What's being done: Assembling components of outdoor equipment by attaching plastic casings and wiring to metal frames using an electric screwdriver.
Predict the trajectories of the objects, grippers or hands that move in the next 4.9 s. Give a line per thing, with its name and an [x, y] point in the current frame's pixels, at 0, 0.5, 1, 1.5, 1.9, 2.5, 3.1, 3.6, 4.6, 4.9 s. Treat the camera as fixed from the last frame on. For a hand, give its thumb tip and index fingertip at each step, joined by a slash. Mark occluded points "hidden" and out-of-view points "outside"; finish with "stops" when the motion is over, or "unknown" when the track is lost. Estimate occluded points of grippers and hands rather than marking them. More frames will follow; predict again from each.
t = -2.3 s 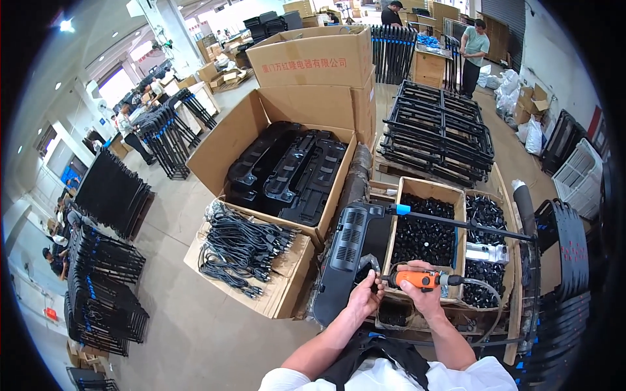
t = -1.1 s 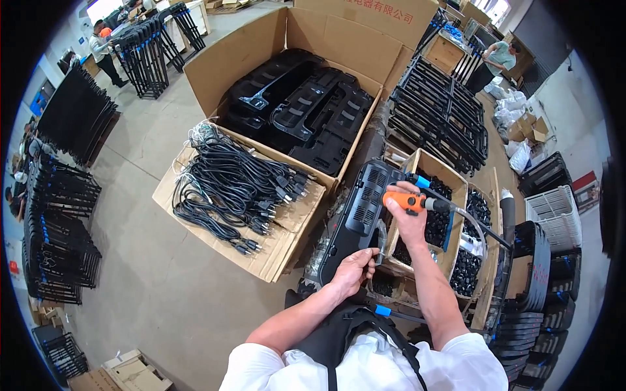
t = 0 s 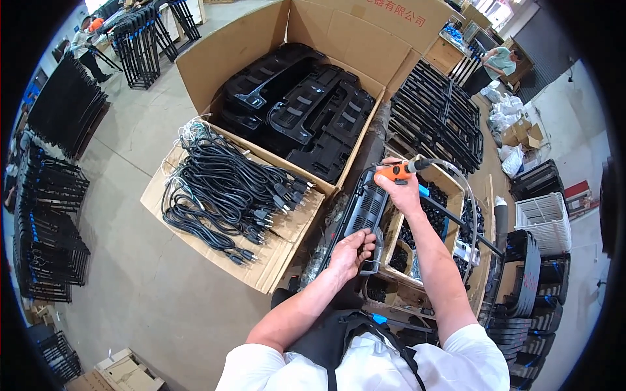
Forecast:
orange power screwdriver: [395, 172] [388, 167] [394, 175] [407, 206] [401, 198] [385, 186] [401, 263] [391, 272] [376, 259] [373, 258]
handful of small black screws: hidden [362, 231] [360, 223] [360, 222] [373, 233] [360, 254] [345, 276] [343, 278] [348, 289] [348, 289]
left hand: [361, 232]/[369, 231] [359, 212]/[366, 214] [354, 205]/[363, 207] [353, 205]/[362, 206] [369, 220]/[378, 222] [373, 265]/[378, 266] [339, 259]/[349, 260] [338, 262]/[347, 260] [350, 275]/[359, 272] [351, 276]/[360, 273]
right hand: [379, 178]/[386, 163] [372, 175]/[377, 164] [378, 181]/[385, 165] [391, 208]/[397, 189] [384, 200]/[391, 183] [369, 194]/[373, 185] [383, 267]/[390, 244] [375, 279]/[381, 256] [359, 264]/[365, 243] [356, 263]/[361, 242]

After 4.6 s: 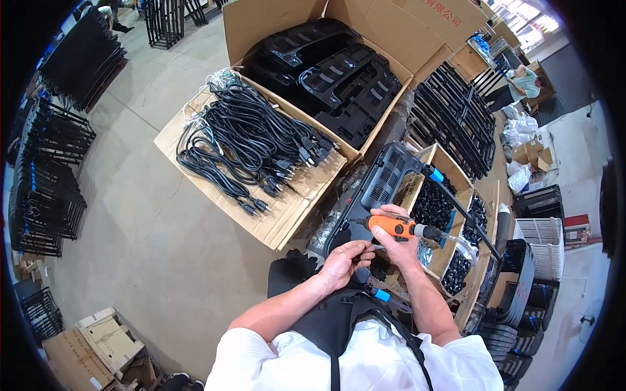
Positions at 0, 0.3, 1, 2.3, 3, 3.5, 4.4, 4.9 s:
orange power screwdriver: [392, 227] [389, 225] [381, 219] [385, 246] [385, 246] [444, 343] [401, 298] [403, 286]
handful of small black screws: [356, 259] [356, 259] hidden [346, 251] [353, 265] [408, 242] hidden hidden
left hand: [360, 244]/[369, 244] [361, 246]/[370, 245] [353, 245]/[361, 246] [342, 235]/[351, 231] [355, 251]/[366, 250] [409, 222]/[417, 232] [387, 288]/[364, 283] [384, 285]/[364, 284]
right hand: [375, 230]/[383, 209] [372, 229]/[380, 208] [364, 226]/[367, 209] [366, 250]/[376, 227] [369, 253]/[375, 230] [432, 343]/[443, 333] [403, 297]/[397, 293] [390, 295]/[382, 296]

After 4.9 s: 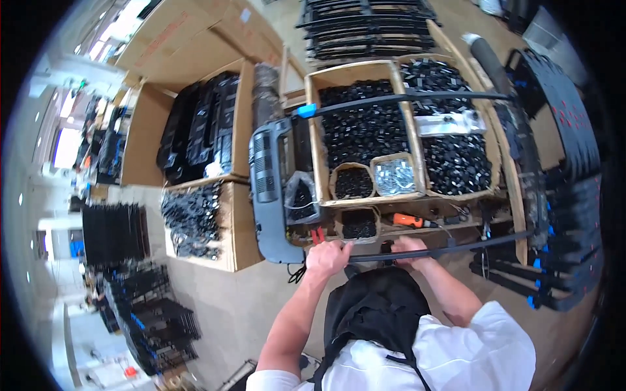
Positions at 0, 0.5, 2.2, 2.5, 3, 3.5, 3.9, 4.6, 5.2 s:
black metal frame with vented plastic casing: [270, 194] [263, 203] [110, 289] [175, 288] [202, 270] stops
black metal frame with blue tape, no casing: hidden hidden hidden hidden hidden hidden hidden [555, 301] [569, 306]
left hand: [350, 244]/[338, 252] [359, 244]/[352, 241] [157, 297]/[160, 290] [185, 274]/[183, 271] [200, 262]/[197, 260] [255, 286]/[259, 288] [285, 290]/[288, 293] [307, 273]/[308, 276] [346, 273]/[343, 272]
right hand: [402, 238]/[396, 243] [380, 124]/[379, 110] [234, 305]/[227, 292] [264, 294]/[258, 289] [279, 277]/[279, 268] [264, 296]/[267, 290] [282, 296]/[288, 295] [499, 318]/[498, 318] [563, 297]/[555, 297]

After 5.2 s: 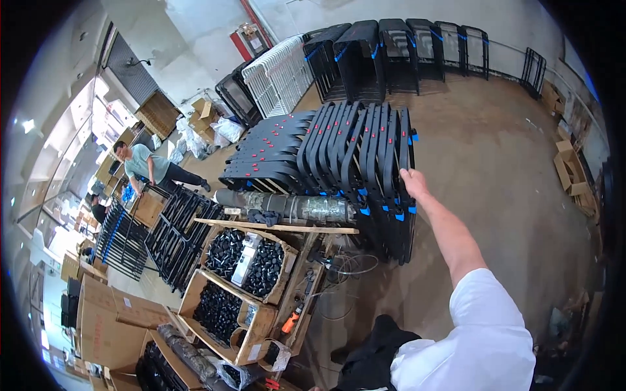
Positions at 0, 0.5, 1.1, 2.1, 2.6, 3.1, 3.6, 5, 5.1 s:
black metal frame with blue tape, no casing: [405, 161] [427, 211] [409, 231] outside [168, 389] [164, 354] [175, 311] stops
black pneumatic tool with air hose: [321, 260] [321, 260] [321, 260] [321, 260] [321, 260] [321, 260] [324, 255] [325, 198] [326, 198]
left hand: [311, 383]/[314, 384] [375, 282]/[374, 277] [417, 280]/[410, 280] outside outside outside [250, 322]/[250, 319] [317, 185]/[322, 186] [316, 186]/[321, 187]
right hand: [402, 170]/[407, 180] [430, 241]/[430, 252] [406, 300]/[402, 312] [348, 220]/[348, 224] [316, 246]/[319, 245] [332, 269]/[333, 264] [331, 260]/[335, 251] [324, 204]/[335, 205] [324, 205]/[333, 203]

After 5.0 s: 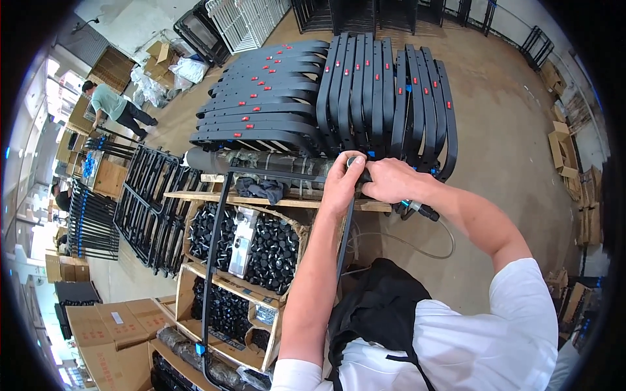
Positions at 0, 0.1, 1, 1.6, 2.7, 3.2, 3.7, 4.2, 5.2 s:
black pneumatic tool with air hose: [377, 181] [377, 181] [376, 186] [292, 166] [211, 157] [213, 160] [212, 155] [185, 242] [183, 277]
left hand: [361, 159]/[366, 159] [361, 160]/[365, 160] [366, 165]/[367, 164] [282, 145]/[288, 146] [196, 149]/[202, 149] [201, 151]/[205, 149] [198, 144]/[205, 143] [170, 233]/[175, 231] [171, 268]/[175, 265]
right hand: [371, 187]/[381, 186] [372, 188]/[379, 182] [379, 195]/[386, 194] [294, 175]/[311, 176] [212, 163]/[223, 161] [217, 167]/[226, 165] [220, 160]/[222, 159] [190, 247]/[199, 240] [190, 282]/[199, 277]

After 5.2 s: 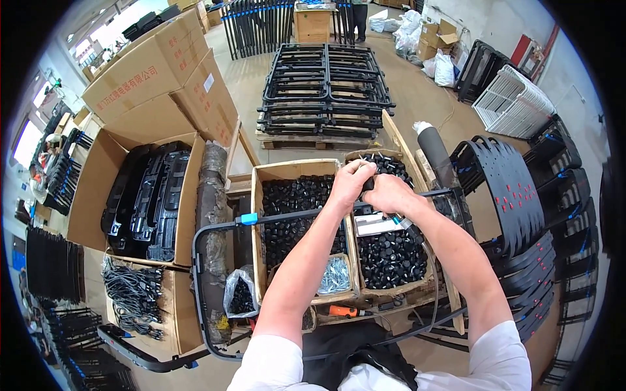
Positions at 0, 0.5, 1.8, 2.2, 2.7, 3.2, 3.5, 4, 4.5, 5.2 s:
black pneumatic tool with air hose: [375, 190] [373, 194] [409, 285] [410, 353] [402, 357] [400, 361] [398, 360] [401, 362] [382, 344] [284, 304]
left hand: [372, 167]/[375, 171] [371, 171]/[373, 173] [411, 263]/[413, 264] [414, 338]/[413, 336] [403, 344]/[402, 341] [401, 353]/[400, 349] [399, 352]/[397, 349] [406, 354]/[404, 349] [271, 312]/[261, 298] [208, 292]/[205, 286]
right hand: [370, 199]/[380, 208] [367, 202]/[376, 209] [403, 297]/[415, 296] [406, 362]/[418, 357] [395, 367]/[409, 360] [394, 369]/[402, 356] [394, 368]/[401, 360] [401, 367]/[406, 356] [379, 363]/[383, 336] [285, 322]/[294, 295]

